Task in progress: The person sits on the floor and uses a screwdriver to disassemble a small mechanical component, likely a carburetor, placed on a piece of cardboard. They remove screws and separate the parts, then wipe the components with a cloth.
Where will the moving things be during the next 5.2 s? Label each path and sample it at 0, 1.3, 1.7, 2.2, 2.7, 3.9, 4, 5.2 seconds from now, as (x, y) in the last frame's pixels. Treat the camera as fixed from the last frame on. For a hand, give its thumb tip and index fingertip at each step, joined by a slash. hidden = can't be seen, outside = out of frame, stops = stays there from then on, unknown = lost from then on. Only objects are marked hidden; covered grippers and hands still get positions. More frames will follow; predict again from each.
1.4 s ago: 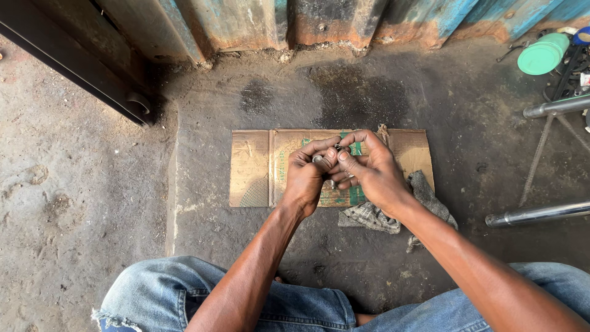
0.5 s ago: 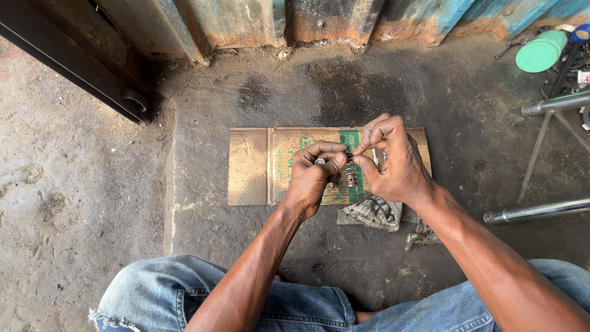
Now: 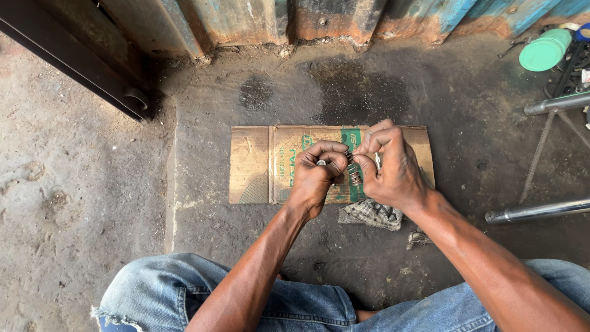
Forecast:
metal rod with coil spring: (345, 164) (342, 166) (345, 166) (325, 161) (320, 160) (318, 164) (318, 165) (331, 167)
small green screwdriver: hidden (371, 167) (371, 167) (371, 167) (368, 144) (349, 160) (348, 160) hidden
left hand: (346, 156)/(346, 150) (343, 157)/(346, 147) (344, 158)/(345, 146) (323, 145)/(337, 145) (319, 146)/(321, 147) (318, 148)/(323, 151) (317, 148)/(324, 152) (323, 142)/(341, 160)
right hand: (358, 154)/(373, 144) (358, 158)/(356, 142) (356, 163)/(352, 149) (369, 161)/(373, 148) (359, 142)/(352, 148) (338, 159)/(337, 165) (338, 160)/(337, 166) (354, 175)/(351, 175)

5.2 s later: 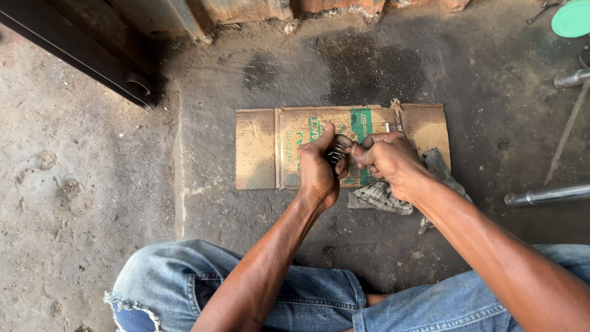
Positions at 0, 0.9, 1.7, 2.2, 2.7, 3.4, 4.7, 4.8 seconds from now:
small green screwdriver: hidden hidden hidden (364, 138) (362, 138) (362, 144) (356, 147) (355, 148)
left hand: (327, 126)/(346, 145) (332, 132)/(333, 140) (335, 138)/(334, 144) (333, 132)/(343, 140) (332, 132)/(337, 140) (339, 142)/(347, 145) (323, 138)/(326, 143) (323, 139)/(327, 143)
right hand: (360, 160)/(357, 160) (352, 149)/(358, 155) (353, 141)/(356, 147) (350, 147)/(347, 140) (346, 146)/(346, 144) (351, 153)/(346, 144) (343, 144)/(339, 140) (342, 145)/(338, 139)

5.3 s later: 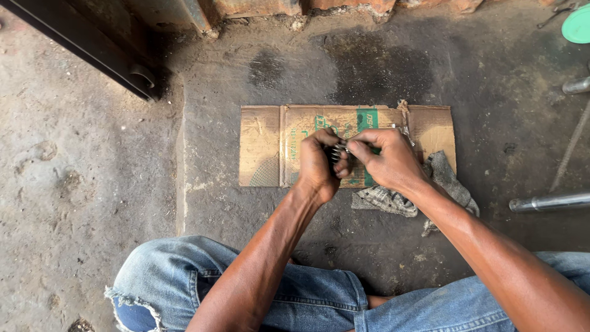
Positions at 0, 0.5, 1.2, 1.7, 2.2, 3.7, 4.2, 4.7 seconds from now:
metal rod with coil spring: (335, 153) (344, 159) (330, 154) (319, 148) (301, 150) (324, 146) stops
large green-handled flathead screwdriver: hidden (392, 167) (392, 167) (392, 167) (392, 167) (377, 113) (382, 85) (376, 95)
dirty grey rag: (415, 195) (415, 195) (415, 195) (415, 195) (449, 226) (453, 231) stops
left hand: (335, 141)/(333, 143) (342, 148)/(337, 152) (328, 138)/(337, 139) (319, 132)/(324, 134) (298, 130)/(301, 133) (328, 153)/(333, 142) (326, 153)/(329, 147) (330, 152)/(330, 146)
right hand: (351, 146)/(350, 148) (361, 155)/(368, 160) (370, 128)/(366, 133) (388, 146)/(400, 135) (457, 190)/(462, 182) (357, 128)/(356, 119) (345, 109)/(349, 101) (352, 104)/(350, 102)

